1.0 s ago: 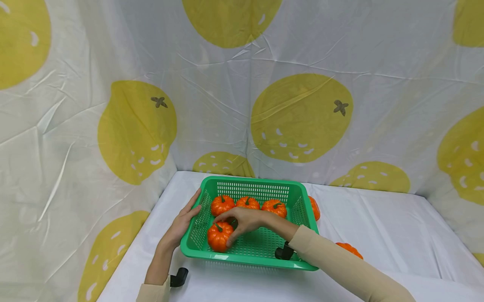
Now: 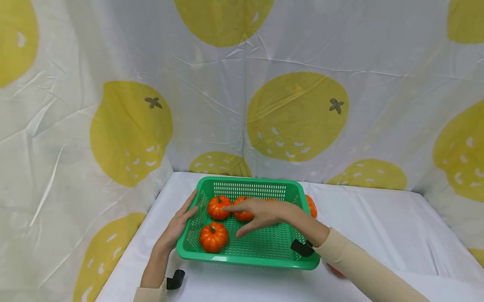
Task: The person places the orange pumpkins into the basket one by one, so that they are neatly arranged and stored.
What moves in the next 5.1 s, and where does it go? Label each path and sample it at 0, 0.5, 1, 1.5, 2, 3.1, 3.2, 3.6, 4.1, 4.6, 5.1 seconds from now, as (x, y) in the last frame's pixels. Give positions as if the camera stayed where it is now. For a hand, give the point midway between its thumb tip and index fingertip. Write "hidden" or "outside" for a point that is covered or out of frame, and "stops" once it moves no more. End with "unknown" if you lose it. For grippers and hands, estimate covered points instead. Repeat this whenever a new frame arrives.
small orange pumpkin: (310, 207) (310, 207) (310, 207) (311, 208) (313, 209) (329, 213) (330, 213) (330, 214) (336, 216) (339, 213) (327, 202)
right hand: (235, 224) (313, 189) (321, 202) (314, 204) (317, 206) (336, 210) (336, 211) (335, 214) (344, 214) (347, 212) (338, 202)

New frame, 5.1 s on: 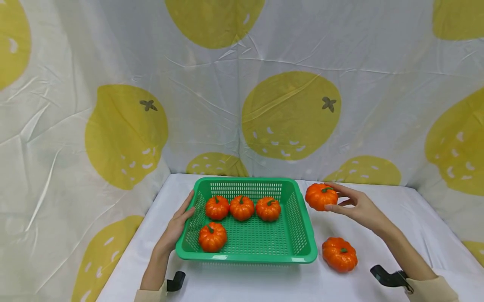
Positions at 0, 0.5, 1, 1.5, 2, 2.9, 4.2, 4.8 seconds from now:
small orange pumpkin: (321, 197) (277, 219) (249, 231) (249, 240) (248, 240) (246, 238) stops
right hand: (332, 196) (284, 217) (255, 230) (255, 239) (256, 237) (258, 239) (320, 221) (352, 253)

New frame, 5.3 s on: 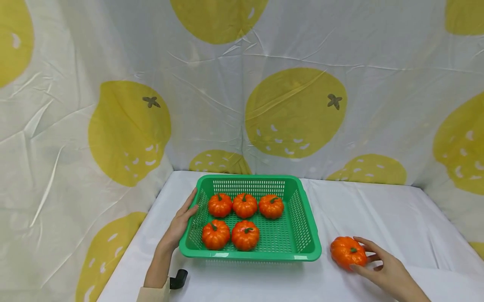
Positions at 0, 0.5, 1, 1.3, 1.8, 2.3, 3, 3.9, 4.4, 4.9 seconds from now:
small orange pumpkin: (349, 253) (352, 252) (351, 231) (328, 213) (282, 215) (276, 226) (274, 230) stops
right hand: (358, 252) (363, 252) (362, 230) (338, 212) (289, 214) (281, 225) (278, 227) (280, 222) (286, 205) unknown

